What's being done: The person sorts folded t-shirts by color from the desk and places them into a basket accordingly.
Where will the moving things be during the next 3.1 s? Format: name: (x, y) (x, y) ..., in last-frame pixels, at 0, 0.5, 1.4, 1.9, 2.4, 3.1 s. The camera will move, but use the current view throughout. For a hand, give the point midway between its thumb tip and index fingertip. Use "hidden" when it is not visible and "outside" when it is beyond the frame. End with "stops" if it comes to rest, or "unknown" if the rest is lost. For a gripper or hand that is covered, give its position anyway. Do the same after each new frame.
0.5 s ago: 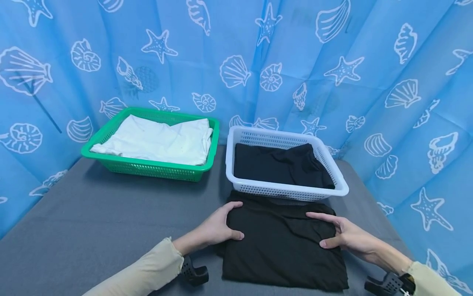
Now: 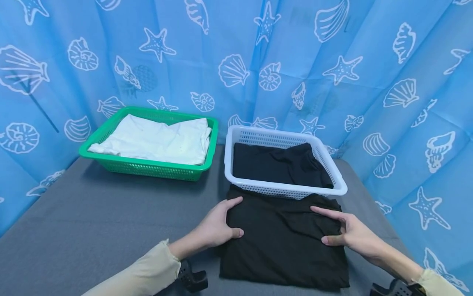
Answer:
folded black t-shirt: (284, 238) (293, 231) (293, 157) (282, 166) (278, 165) (278, 165)
left hand: (247, 215) (251, 202) (258, 138) (253, 142) (250, 150) unknown
right hand: (321, 223) (332, 209) (334, 142) (320, 151) (310, 153) unknown

